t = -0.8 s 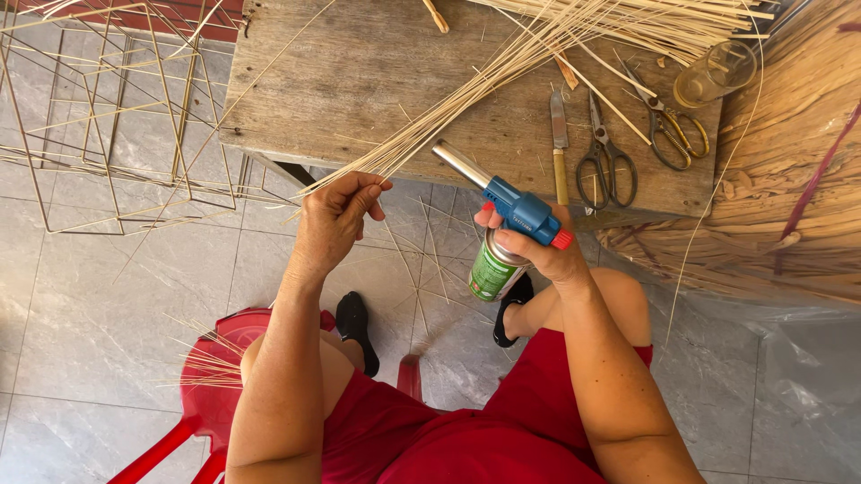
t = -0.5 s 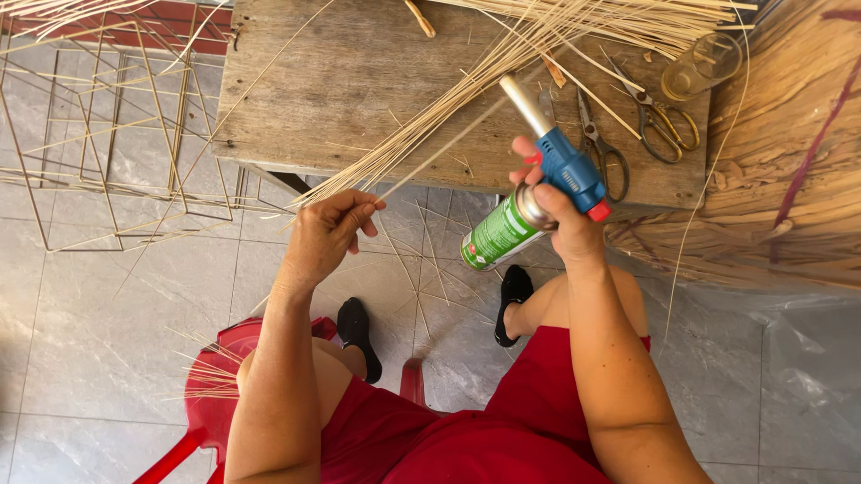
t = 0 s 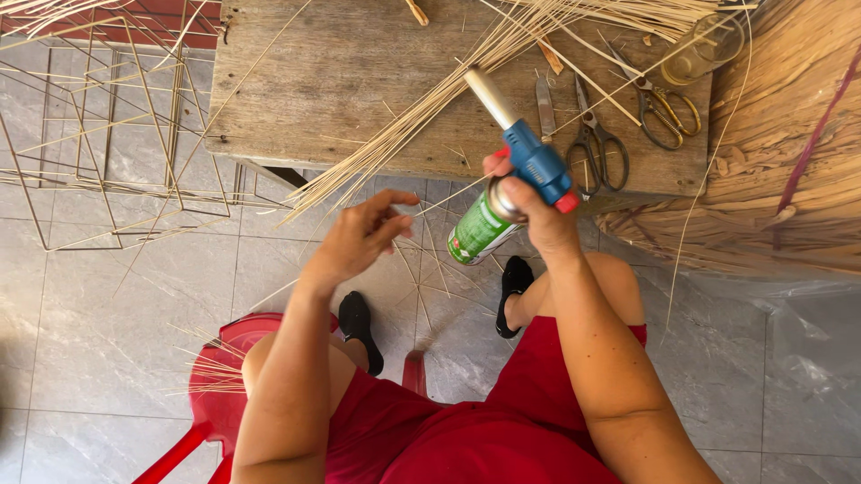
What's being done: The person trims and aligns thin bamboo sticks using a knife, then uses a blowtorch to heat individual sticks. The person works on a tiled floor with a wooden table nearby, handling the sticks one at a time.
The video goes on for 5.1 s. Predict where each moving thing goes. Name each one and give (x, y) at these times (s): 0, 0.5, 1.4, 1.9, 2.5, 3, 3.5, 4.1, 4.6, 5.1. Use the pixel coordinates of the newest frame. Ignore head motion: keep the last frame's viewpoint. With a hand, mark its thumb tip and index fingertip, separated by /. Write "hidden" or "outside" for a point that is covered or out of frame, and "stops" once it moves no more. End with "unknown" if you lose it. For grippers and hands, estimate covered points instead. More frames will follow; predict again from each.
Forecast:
blue blowtorch with green gas canister: (511, 195) (501, 221) (500, 221) (526, 193) (500, 210) (508, 219) (562, 183) (504, 227) (521, 206) (486, 216)
thin bamboo stick: (451, 198) (402, 141) (406, 143) (453, 187) (420, 151) (403, 144) (413, 147) (402, 146) (399, 149) (461, 193)
left hand: (409, 218)/(415, 205) (374, 171)/(380, 170) (374, 180)/(381, 181) (392, 214)/(399, 217) (386, 186)/(393, 181) (359, 180)/(365, 176) (364, 192)/(370, 192) (364, 184)/(369, 183) (368, 183)/(373, 185) (441, 208)/(443, 204)
right hand: (506, 184)/(501, 171) (493, 216)/(490, 201) (493, 215)/(490, 201) (528, 184)/(519, 168) (499, 201)/(493, 185) (502, 212)/(497, 199) (566, 170)/(562, 158) (497, 219)/(492, 205) (518, 197)/(513, 183) (485, 206)/(478, 193)

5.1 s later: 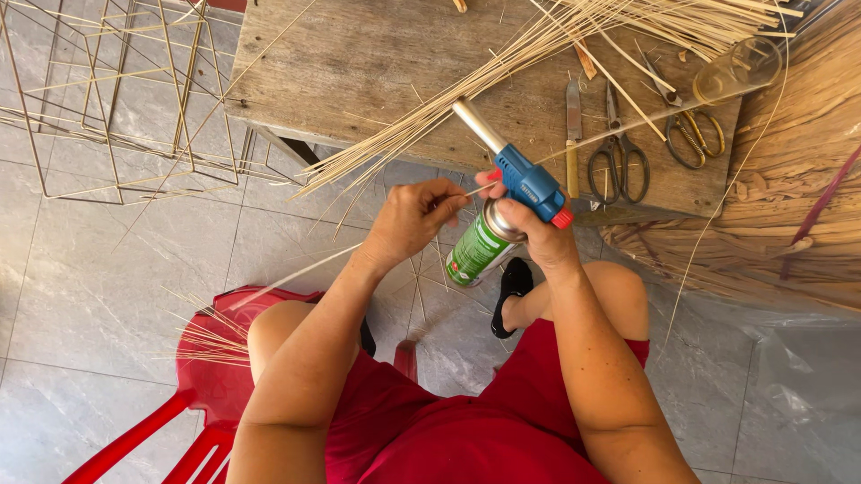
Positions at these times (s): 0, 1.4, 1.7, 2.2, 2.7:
blue blowtorch with green gas canister: (506, 214) (514, 213) (529, 190) (534, 193) (536, 195)
thin bamboo stick: (482, 188) (438, 165) (476, 180) hidden hidden
thin curved bamboo stick: (235, 81) (235, 81) (235, 81) (235, 81) (236, 37)
left hand: (460, 200)/(461, 197) (413, 183)/(423, 184) (432, 191)/(438, 189) (222, 57)/(223, 56) (237, 63)/(230, 54)
right hand: (506, 204)/(500, 190) (517, 203)/(511, 185) (530, 177)/(527, 163) (537, 182)/(533, 160) (536, 185)/(533, 157)

